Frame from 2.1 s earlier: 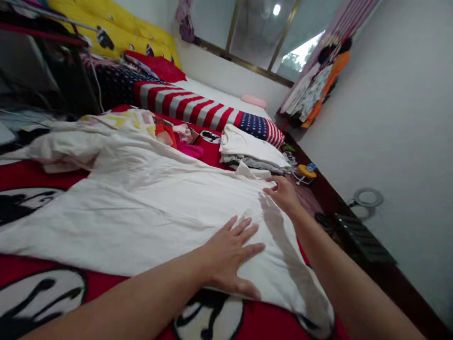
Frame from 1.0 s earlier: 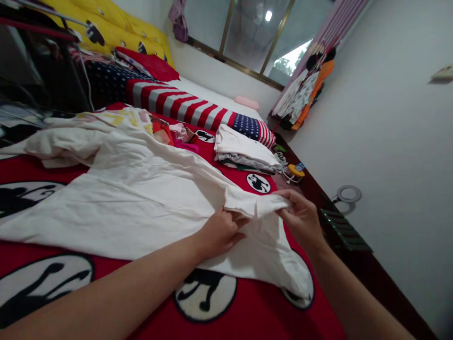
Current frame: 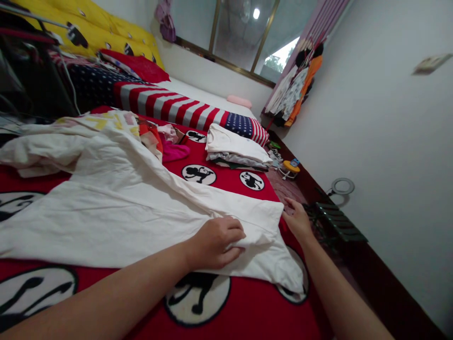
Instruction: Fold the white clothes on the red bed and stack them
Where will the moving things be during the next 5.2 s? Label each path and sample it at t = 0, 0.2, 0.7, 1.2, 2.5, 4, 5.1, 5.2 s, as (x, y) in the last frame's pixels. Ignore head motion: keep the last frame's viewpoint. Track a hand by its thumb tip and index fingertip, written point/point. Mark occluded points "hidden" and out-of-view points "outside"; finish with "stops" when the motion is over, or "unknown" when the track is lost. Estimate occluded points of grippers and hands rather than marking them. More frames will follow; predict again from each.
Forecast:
white T-shirt with blue lettering: (163, 203) (161, 204) (162, 209) (178, 214) (179, 222) (182, 219) stops
left hand: (241, 249)/(243, 246) (237, 247)/(242, 247) (243, 242)/(246, 243) (168, 168)/(188, 166) (80, 201)/(84, 193) (107, 153)/(112, 155) (83, 189)/(65, 187) (84, 185)/(74, 174)
right hand: (281, 208)/(283, 199) (283, 209)/(280, 205) (251, 221)/(248, 217) (237, 293)/(220, 255) unknown

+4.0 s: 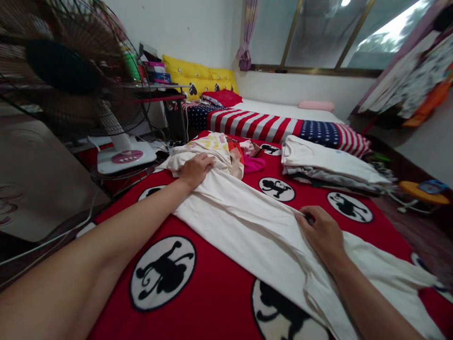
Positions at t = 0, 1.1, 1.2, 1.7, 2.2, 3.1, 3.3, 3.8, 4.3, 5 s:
left hand: (211, 165)/(213, 167) (197, 189)/(189, 186) (199, 187)/(194, 178) (280, 271)/(296, 263) (338, 295)/(332, 299) (339, 275)/(332, 272) (311, 227)/(313, 227) (304, 209)/(301, 210) (307, 240)/(301, 236) (321, 205)/(318, 205)
right hand: (298, 214)/(299, 214) (355, 282)/(350, 277) (379, 306)/(373, 305) outside (387, 300)/(387, 304) (415, 300)/(404, 294) (418, 277)/(411, 273) (374, 240)/(365, 238) (368, 277)/(382, 292) (377, 184)/(380, 186)

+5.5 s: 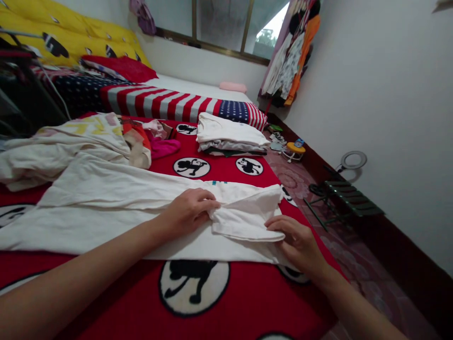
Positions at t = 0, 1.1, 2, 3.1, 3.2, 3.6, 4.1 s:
white T-shirt with blue lettering: (166, 210) (169, 217) (173, 219) (190, 219) (198, 222) (235, 218) (231, 218)
left hand: (207, 212)/(221, 209) (199, 186)/(204, 184) (197, 179)/(197, 179) (147, 166)/(142, 167) (191, 163)/(187, 163) (211, 188)/(208, 182) (202, 195)/(197, 184)
right hand: (274, 238)/(268, 237) (278, 191)/(273, 189) (258, 181)/(257, 182) (242, 187)/(236, 184) (259, 178)/(240, 178) (268, 209)/(275, 191) (267, 211)/(269, 196)

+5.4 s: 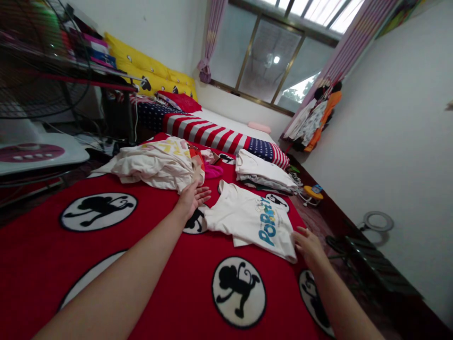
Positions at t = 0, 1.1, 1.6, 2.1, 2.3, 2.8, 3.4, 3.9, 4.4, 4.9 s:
left hand: (199, 182)/(201, 184) (227, 243)/(237, 223) (239, 200)/(236, 202) (230, 236)/(243, 237) (240, 234)/(243, 234) (239, 218)/(241, 214) (212, 198)/(221, 195) (233, 196)/(226, 193) (208, 214)/(205, 213) (212, 228)/(213, 220)
right hand: (292, 226)/(293, 219) (251, 238)/(251, 230) (256, 206)/(251, 210) (264, 208)/(257, 209) (262, 209)/(258, 207) (267, 209)/(264, 203) (254, 217)/(250, 214) (241, 227)/(237, 221) (251, 218)/(248, 221) (256, 241)/(250, 242)

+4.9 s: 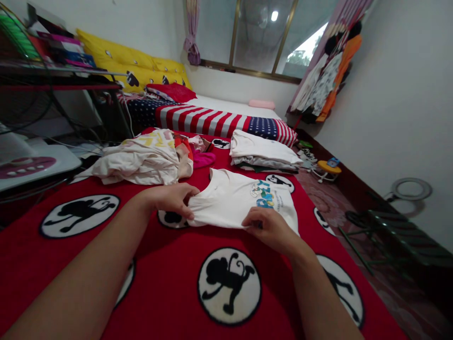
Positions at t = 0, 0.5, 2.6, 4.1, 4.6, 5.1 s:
white T-shirt with blue lettering: (248, 202) (253, 208) (265, 147) stops
white T-shirt with yellow print: (140, 159) (140, 159) (140, 159) (144, 155) (155, 160) (236, 201)
left hand: (195, 222)/(199, 212) (237, 208)/(241, 187) (206, 175)/(212, 174) (147, 154)/(144, 156) (222, 152)/(224, 157) (213, 170)/(217, 156)
right hand: (250, 230)/(243, 232) (291, 198)/(299, 191) unknown

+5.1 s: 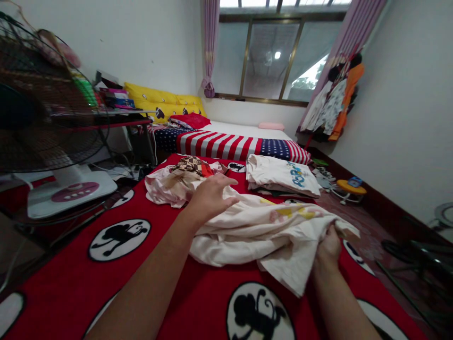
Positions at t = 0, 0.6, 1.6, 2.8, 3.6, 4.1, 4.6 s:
white T-shirt with yellow print: (258, 230) (254, 233) (260, 231) (258, 205) (268, 211) (272, 214) (256, 201)
left hand: (237, 199)/(240, 185) (241, 219)/(241, 223) (247, 242)/(241, 230) (221, 189)/(219, 176) (228, 194)/(225, 190) (229, 248)/(240, 231) (217, 172)/(218, 169)
right hand: (324, 213)/(313, 208) (262, 233)/(263, 220) (304, 214)/(311, 206) (318, 211)/(336, 200) unknown

